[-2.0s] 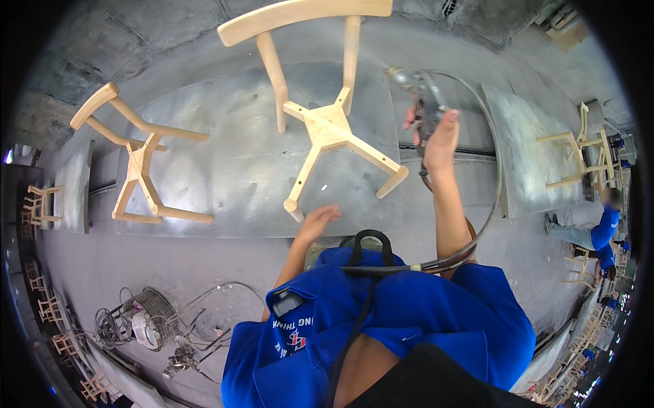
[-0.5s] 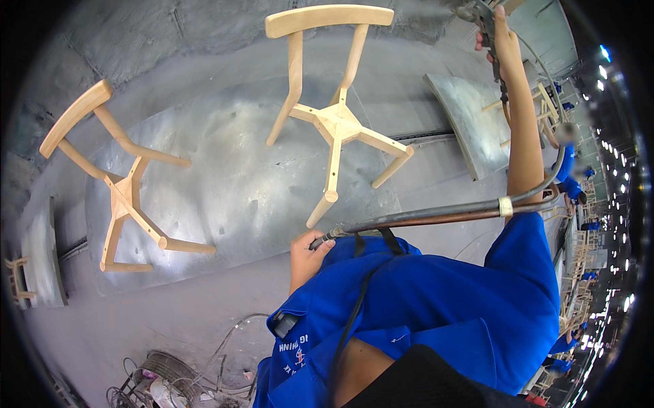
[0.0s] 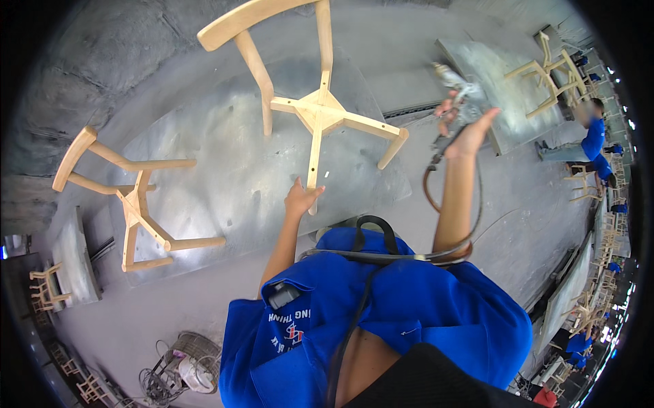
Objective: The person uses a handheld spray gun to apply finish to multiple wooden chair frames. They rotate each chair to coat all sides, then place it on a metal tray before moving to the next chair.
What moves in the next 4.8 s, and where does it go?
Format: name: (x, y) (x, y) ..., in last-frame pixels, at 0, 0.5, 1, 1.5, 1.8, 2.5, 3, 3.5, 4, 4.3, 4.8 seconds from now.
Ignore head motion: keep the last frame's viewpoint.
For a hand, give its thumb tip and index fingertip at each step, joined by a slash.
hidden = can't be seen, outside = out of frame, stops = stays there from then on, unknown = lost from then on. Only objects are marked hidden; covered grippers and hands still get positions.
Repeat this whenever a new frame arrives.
metal spray gun with hose: (462, 97) (413, 101) (411, 153) (385, 147) (332, 105) (341, 119) (366, 117) (365, 146) (485, 146) (481, 175) (468, 225)
light wooden chair frame: (320, 110) (318, 111) (321, 110) (305, 76) (288, 71) (283, 65) (284, 65) (294, 70) (312, 91) (319, 94) (334, 114)
left hand: (322, 187)/(297, 179) (317, 184)/(298, 183) (317, 184)/(308, 187) (290, 121)/(265, 117) (269, 91)/(244, 91) (258, 82)/(238, 81) (257, 83)/(237, 82) (258, 81)/(242, 74) (292, 121)/(269, 108) (307, 135)/(284, 123) (334, 175)/(323, 164)
right hand: (500, 110)/(451, 97) (446, 99)/(399, 103) (431, 142)/(404, 154) (392, 139)/(383, 157) (343, 99)/(329, 114) (343, 113)/(335, 124) (371, 113)/(360, 122) (379, 145)/(367, 153) (497, 149)/(473, 149) (496, 170)/(475, 170) (482, 218)/(463, 222)

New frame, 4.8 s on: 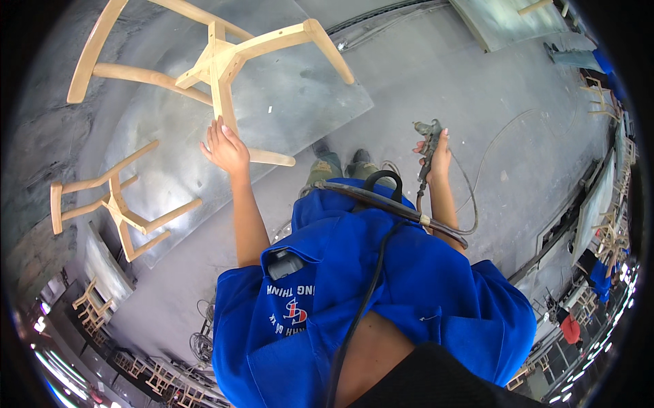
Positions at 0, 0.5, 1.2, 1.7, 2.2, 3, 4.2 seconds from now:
metal spray gun with hose: (430, 139) (415, 127) (422, 86) (411, 114) (307, 124) (286, 175) (242, 132)
left hand: (225, 126)/(219, 117) (247, 139)/(239, 127) (297, 158)/(297, 157) (329, 216)/(325, 220) (291, 244)/(284, 239) (245, 282)/(247, 277) (232, 251)/(231, 243)
right hand: (447, 129)/(425, 135) (433, 123)/(409, 133) (446, 76)/(406, 86) (415, 101)/(405, 116) (310, 133)/(313, 136) (277, 180)/(284, 182) (239, 139)/(252, 140)

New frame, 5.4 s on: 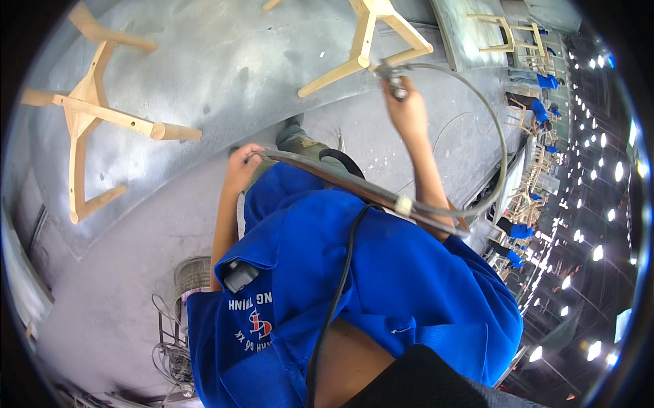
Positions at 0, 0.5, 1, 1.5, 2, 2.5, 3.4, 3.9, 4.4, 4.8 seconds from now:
metal spray gun with hose: (391, 79) (352, 70) (386, 31) (276, 15) outside outside outside hidden hidden (485, 57)
left hand: (263, 156)/(263, 153) (234, 173)/(241, 168) (246, 174)/(250, 167) (235, 199)/(237, 196) (246, 173)/(249, 168) (287, 138)/(281, 133) (278, 145)/(275, 138) (273, 158)/(276, 144) (333, 138)/(319, 126) (380, 119)/(366, 113)
right hand: (390, 86)/(399, 85) (342, 75)/(356, 69) (375, 39)/(388, 37) (273, 21)/(287, 16) outside outside outside outside unknown

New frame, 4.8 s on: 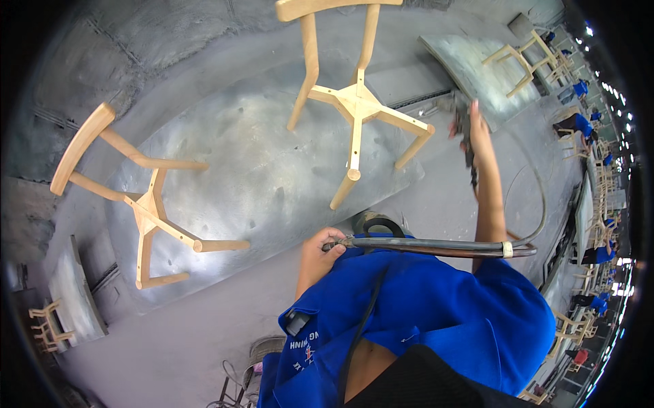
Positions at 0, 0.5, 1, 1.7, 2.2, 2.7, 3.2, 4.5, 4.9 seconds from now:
metal spray gun with hose: (462, 122) (489, 118) (453, 118) (448, 104) (490, 172) (511, 189) (545, 181) (560, 156) (568, 143)
left hand: (346, 243)/(341, 237) (432, 201)/(422, 196) (464, 183)/(452, 178) (465, 180)/(454, 173) (466, 180)/(455, 180) (513, 187)/(506, 184) (539, 160)/(538, 172) (535, 135)/(532, 136) (547, 128)/(544, 128)
right hand: (472, 101)/(456, 116) (506, 119)/(482, 115) (465, 112)/(448, 115) (463, 99)/(443, 102) (509, 167)/(484, 166) (516, 186)/(506, 187) (552, 186)/(539, 182) (562, 156)/(557, 158) (570, 143)/(565, 144)

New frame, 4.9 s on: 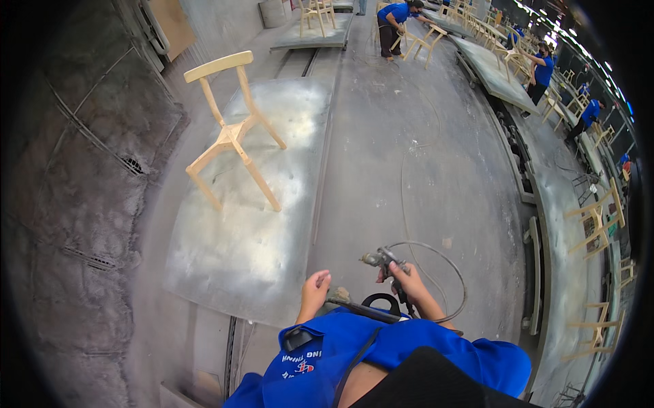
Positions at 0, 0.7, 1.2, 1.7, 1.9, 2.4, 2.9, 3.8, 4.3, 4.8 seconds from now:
metal spray gun with hose: (386, 261) (364, 146) (346, 111) (342, 91) (336, 92) (339, 90) (341, 87) (303, 103) (284, 103) (313, 132)
light wooden chair frame: (231, 136) (231, 136) (232, 132) (240, 123) (258, 121) (251, 143) (242, 162) (236, 187) (225, 192) (200, 186)
left hand: (327, 276)/(326, 271) (285, 118)/(285, 126) (253, 63)/(231, 68) (265, 68)/(250, 61) (293, 76)/(278, 64) (273, 114)/(253, 119) (238, 113)/(233, 116) (207, 122)/(203, 132) (197, 135)/(187, 153) (266, 165)/(261, 176)
right hand: (390, 263)/(381, 273) (368, 143)/(364, 154) (347, 109)/(348, 119) (340, 92)/(343, 97) (333, 92)/(335, 97) (338, 89)/(339, 96) (345, 77)/(341, 92) (303, 95)/(304, 108) (287, 92)/(283, 106) (308, 122)/(313, 136)

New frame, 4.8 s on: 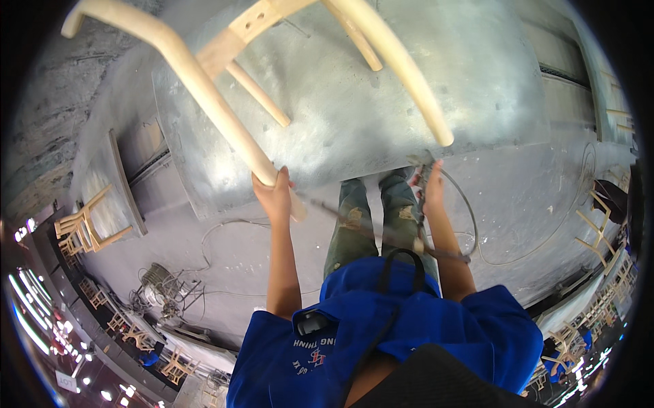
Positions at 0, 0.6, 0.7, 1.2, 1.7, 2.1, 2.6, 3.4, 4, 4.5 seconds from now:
metal spray gun with hose: (423, 171) (316, 84) (300, 90) (347, 93) (351, 68) (303, 147) (363, 103) (72, 114) hidden (463, 214)
light wooden chair frame: (255, 20) (174, 113) (171, 106) (182, 60) (175, 72) (135, 98) (145, 116) (165, 140) (188, 144) (266, 113)
left hand: (283, 166)/(268, 162) (247, 127)/(239, 127) (246, 127)/(238, 125) (234, 119)/(230, 121) (234, 125)/(229, 125) (242, 136)/(236, 134) (269, 157)/(258, 151) (287, 186)/(278, 182) (296, 196)/(285, 190) (317, 202)/(307, 198)
right hand: (440, 158)/(417, 170) (337, 77)/(307, 91) (313, 86)/(297, 100) (365, 124)/(337, 96) (374, 75)/(345, 72) (325, 161)/(310, 143) (382, 146)/(365, 110) (71, 233)/(138, 85) unknown

